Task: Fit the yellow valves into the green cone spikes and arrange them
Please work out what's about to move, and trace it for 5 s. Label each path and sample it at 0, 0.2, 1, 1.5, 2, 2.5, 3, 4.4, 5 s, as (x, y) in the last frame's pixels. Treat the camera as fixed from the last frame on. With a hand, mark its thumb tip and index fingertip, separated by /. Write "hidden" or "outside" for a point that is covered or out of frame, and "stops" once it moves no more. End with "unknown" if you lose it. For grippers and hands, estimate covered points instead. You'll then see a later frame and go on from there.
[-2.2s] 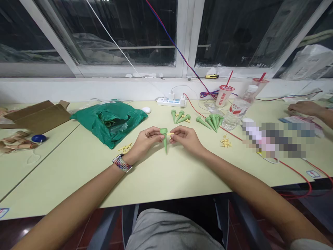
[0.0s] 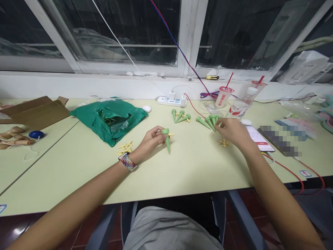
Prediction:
green cone spike: (167, 138) (166, 138) (166, 137) (164, 135) (163, 135) (164, 137) (164, 136) (164, 136) (162, 131)
yellow valve pin: hidden hidden (182, 134) (173, 133) (172, 133) (174, 136) (174, 136) (174, 138) (172, 138)
right hand: (215, 127)/(215, 128) (223, 135)/(224, 133) (180, 133)/(182, 134) (175, 133)/(177, 132) (175, 135)/(174, 133) (173, 138)/(174, 133) (175, 133)/(175, 139) (174, 138)/(175, 142) (173, 136)/(178, 147)

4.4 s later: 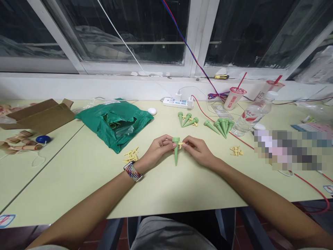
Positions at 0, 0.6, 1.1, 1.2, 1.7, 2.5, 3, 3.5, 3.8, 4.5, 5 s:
green cone spike: (176, 148) (173, 142) (176, 144) (176, 144) (180, 144) (194, 130) stops
green cone spike: (211, 126) (211, 126) (211, 126) (211, 126) (211, 126) (211, 126) (211, 126) (211, 126) (211, 125) (186, 137) (137, 126)
yellow valve body: (181, 144) (178, 144) (180, 145) (179, 145) (182, 148) (196, 133) stops
yellow valve pin: (183, 144) (180, 144) (182, 146) (181, 146) (183, 150) (196, 136) stops
left hand: (178, 144)/(175, 143) (181, 148)/(175, 142) (183, 148)/(177, 141) (183, 148)/(177, 141) (182, 146)/(183, 143) (170, 144)/(174, 140) (170, 144)/(174, 140) (170, 144)/(174, 140) (170, 144)/(174, 140) (176, 139)/(175, 133) (130, 116)/(135, 114)
right hand: (182, 144)/(183, 148) (182, 143)/(186, 154) (183, 144)/(184, 152) (182, 143)/(185, 152) (183, 147)/(181, 137) (199, 131)/(199, 128) (200, 130)/(200, 127) (217, 123)/(217, 119) (212, 127)/(213, 126) (190, 139)/(186, 134) (165, 158)/(164, 157)

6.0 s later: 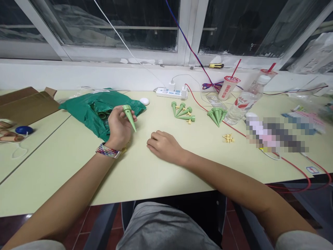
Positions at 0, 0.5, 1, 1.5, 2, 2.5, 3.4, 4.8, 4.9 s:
green cone spike: (130, 117) (154, 122) (163, 129) (168, 134) (167, 137) (166, 134) (167, 138) (162, 133) (163, 133)
yellow valve body: (156, 141) (176, 136) (176, 128) (172, 131) (171, 132) (171, 129) (170, 134) (167, 130) (167, 130)
left hand: (124, 107)/(124, 109) (153, 119)/(151, 112) (164, 128)/(162, 119) (169, 132)/(166, 126) (170, 133)/(167, 129) (168, 130)/(164, 127) (169, 136)/(163, 131) (167, 130)/(163, 124) (168, 131)/(163, 124)
right hand: (147, 145)/(151, 147) (177, 136)/(174, 137) (176, 129)/(173, 130) (171, 131)/(173, 130) (171, 135)/(172, 133) (172, 130)/(174, 128) (169, 137)/(172, 135) (232, 134)/(230, 133) (232, 136)/(230, 136)

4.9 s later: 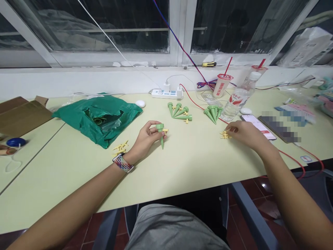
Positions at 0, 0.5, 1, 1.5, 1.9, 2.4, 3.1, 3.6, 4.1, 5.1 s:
yellow valve pin: (226, 132) (206, 122) (174, 136) (173, 135) (173, 134) (173, 135) (171, 134) stops
right hand: (229, 132)/(227, 132) (210, 123)/(208, 123) (172, 136)/(173, 137) (171, 135)/(174, 136) (172, 134)/(175, 136) (170, 137)/(173, 136) (169, 136)/(172, 137) (173, 135)/(171, 138) (171, 135)/(171, 135) (171, 137)/(173, 139)

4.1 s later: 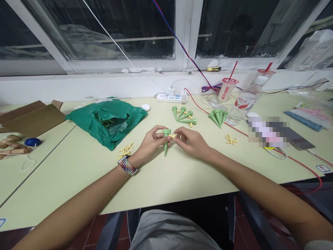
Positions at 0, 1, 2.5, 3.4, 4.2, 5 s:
green cone spike: (166, 140) (167, 141) (175, 141) (186, 128) stops
yellow valve body: (171, 136) (172, 137) (173, 145) (184, 132) stops
yellow valve pin: (174, 137) (175, 139) (173, 148) (183, 133) stops
left hand: (173, 137)/(169, 131) (174, 138)/(170, 132) (172, 140)/(175, 137) (164, 136)/(166, 133) stops
right hand: (175, 138)/(175, 138) (176, 140)/(178, 142) (180, 144)/(177, 140) (189, 132)/(191, 128) (190, 131)/(191, 127) (213, 117)/(211, 114)

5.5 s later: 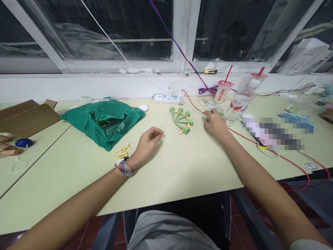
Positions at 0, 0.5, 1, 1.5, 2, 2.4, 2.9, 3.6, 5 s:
green cone spike: (208, 118) (206, 119) (176, 140) (172, 137) (167, 136) (166, 137) (167, 137) (167, 136) (123, 118)
left hand: (162, 136)/(163, 134) (162, 136)/(164, 134) (167, 138)/(168, 132) (170, 137)/(169, 133) (159, 129)/(162, 129) (160, 129)/(162, 130) (161, 129)/(162, 130) (161, 129)/(163, 130) (117, 107)/(121, 107)
right hand: (208, 119)/(205, 113) (203, 119)/(203, 117) (174, 143)/(169, 136) (173, 143)/(169, 134) (188, 131)/(182, 126) (185, 134)/(182, 125) (184, 134)/(181, 125) (183, 134)/(181, 127) (145, 157)/(141, 151)

